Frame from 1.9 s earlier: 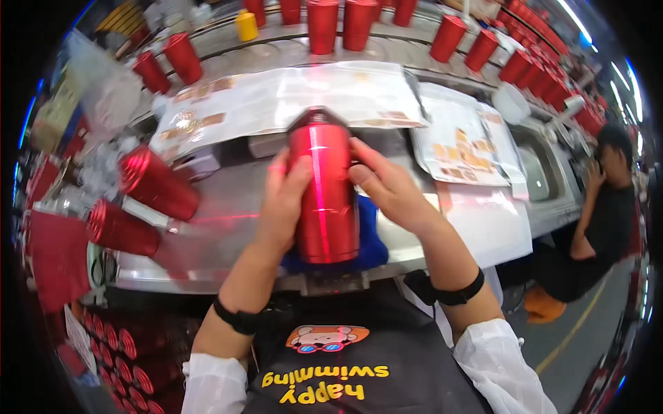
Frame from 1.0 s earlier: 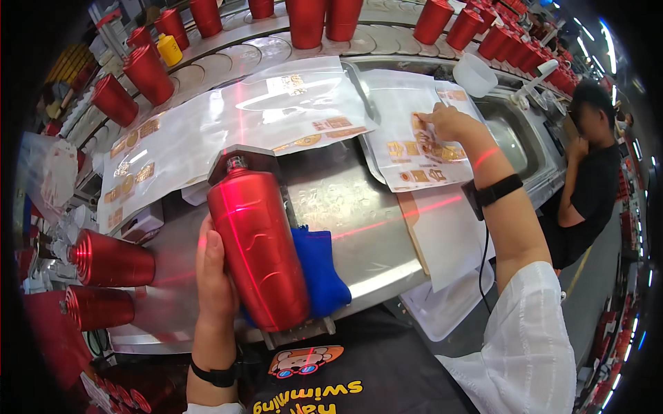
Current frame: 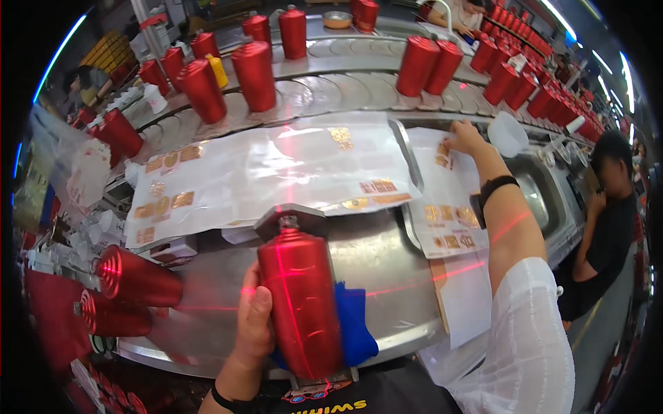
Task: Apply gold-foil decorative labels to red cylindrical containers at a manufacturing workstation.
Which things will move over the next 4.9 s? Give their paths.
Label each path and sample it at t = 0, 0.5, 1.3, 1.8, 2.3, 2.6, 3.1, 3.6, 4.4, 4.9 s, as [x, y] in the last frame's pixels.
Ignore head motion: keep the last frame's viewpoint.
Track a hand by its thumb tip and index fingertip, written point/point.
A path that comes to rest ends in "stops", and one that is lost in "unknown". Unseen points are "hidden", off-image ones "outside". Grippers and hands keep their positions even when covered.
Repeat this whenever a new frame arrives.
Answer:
red cylindrical bottle: [301, 302] [318, 296] [318, 341] [318, 341] [311, 307] [309, 304] [308, 311] [307, 307] stops
gold-foil character label: [443, 154] [443, 132] [336, 283] [349, 311] [373, 328] [361, 324] [315, 293] [313, 289] [320, 253] [338, 155]
dark green squeegee card: hidden hidden hidden [400, 297] [441, 311] [425, 311] [350, 258] [343, 251] [367, 223] [357, 236]
left hand: [264, 289]/[278, 253] [283, 280]/[287, 248] [328, 285]/[321, 273] [332, 310]/[325, 296] [341, 349]/[287, 297] [339, 352]/[277, 299] [301, 349]/[265, 275] unknown
right hand: [444, 144]/[453, 133] [448, 126]/[452, 122] [350, 287]/[359, 271] [367, 308]/[373, 289] [404, 306]/[411, 302] [384, 310]/[392, 301] [316, 265]/[325, 254] [313, 256]/[320, 246] [331, 226]/[338, 217] [333, 143]/[338, 137]

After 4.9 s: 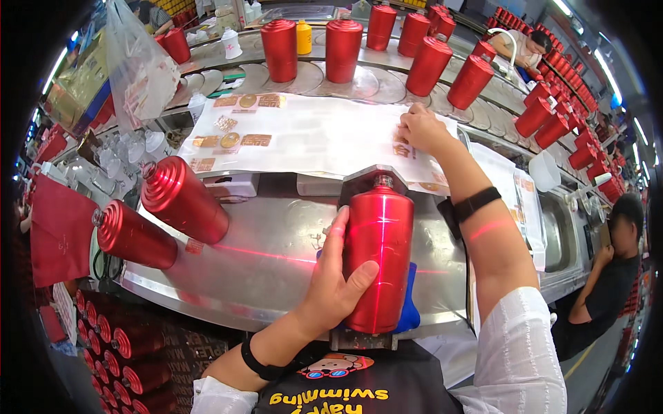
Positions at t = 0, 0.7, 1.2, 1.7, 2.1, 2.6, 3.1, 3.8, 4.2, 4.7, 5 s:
gold-foil character label: [402, 143] [394, 246] [387, 241] [387, 242] [387, 242] [387, 242] [387, 242] [388, 242] [386, 241] [388, 239] [383, 237]
dark green squeegee card: [442, 203] [427, 216] [422, 213] [422, 212] [422, 212] [421, 212] [422, 212] [423, 212] [421, 212] [425, 204] hidden
left hand: [377, 265]/[347, 213] [372, 251]/[352, 206] [379, 257]/[347, 205] [383, 256]/[351, 202] [380, 256]/[350, 202] [379, 253]/[351, 203] [380, 253]/[350, 201] [379, 251]/[349, 201] stops
right hand: [401, 131]/[406, 127] [403, 218]/[410, 210] [396, 213]/[405, 206] [396, 213]/[404, 204] [396, 213]/[404, 205] [396, 210]/[404, 205] [394, 211]/[404, 206] [396, 212]/[405, 202] [396, 212]/[405, 202] [400, 207]/[407, 199] [395, 281]/[403, 238]

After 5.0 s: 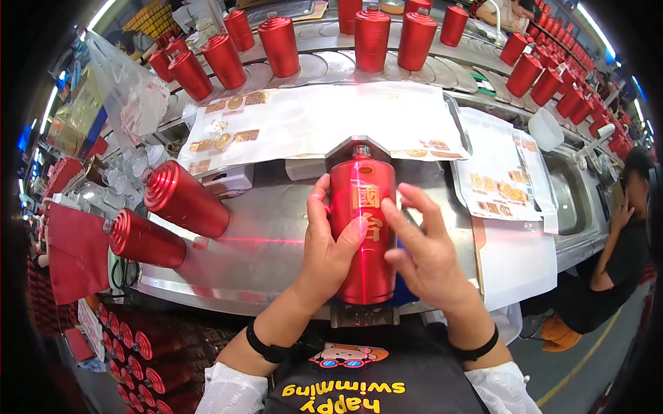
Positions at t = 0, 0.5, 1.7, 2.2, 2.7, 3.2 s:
left hand: [361, 219]/[333, 178] [350, 202]/[328, 175] [355, 188]/[337, 161] [368, 189]/[336, 158] [369, 192]/[336, 160] [375, 196]/[333, 159]
right hand: [384, 252]/[384, 206] [381, 257]/[387, 205] [390, 230]/[386, 188] [401, 183]/[398, 177] [405, 173]/[402, 164] [403, 183]/[399, 171]

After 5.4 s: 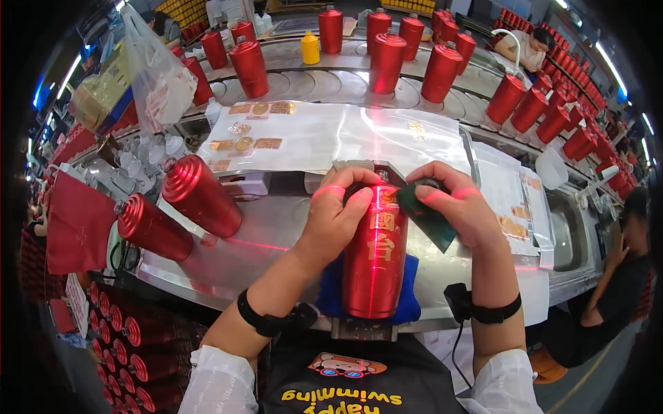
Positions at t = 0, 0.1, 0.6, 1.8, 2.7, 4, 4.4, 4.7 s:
gold-foil character label: [382, 230] [383, 230] [384, 230] [389, 229] [383, 234] [382, 221] [374, 224] [386, 202]
dark green squeegee card: [426, 214] hidden hidden hidden [408, 201] [435, 263] [395, 281] [381, 239]
left hand: [363, 192]/[370, 180] [368, 192]/[375, 180] [381, 191]/[376, 186] [375, 231]/[376, 192] [382, 247]/[381, 200] [390, 311]/[404, 260] [371, 306]/[342, 243] [375, 308]/[349, 243]

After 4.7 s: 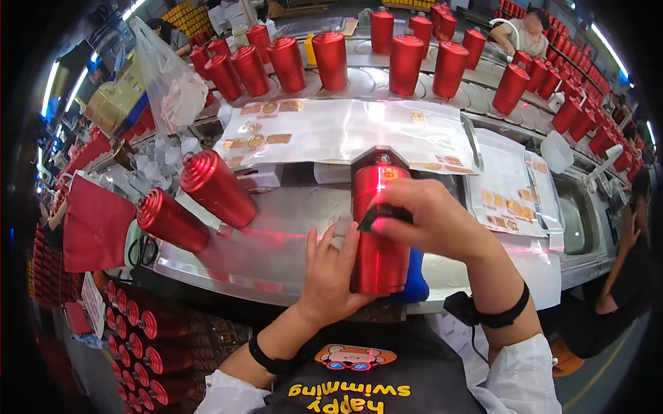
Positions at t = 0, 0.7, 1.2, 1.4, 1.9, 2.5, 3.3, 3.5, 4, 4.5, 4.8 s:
gold-foil character label: [388, 184] [395, 205] [392, 205] [389, 202] [387, 194] stops
dark green squeegee card: [383, 216] [410, 151] [428, 248] [425, 257] [425, 259] [424, 253] stops
left hand: [383, 289]/[355, 223] [386, 289]/[359, 223] [388, 288]/[353, 228] [386, 285]/[352, 224] [389, 274]/[351, 215] [388, 273]/[350, 213] unknown
right hand: [383, 209]/[384, 193] [395, 179]/[399, 169] [425, 234]/[429, 227] [423, 244]/[425, 240] [429, 254]/[426, 252] stops

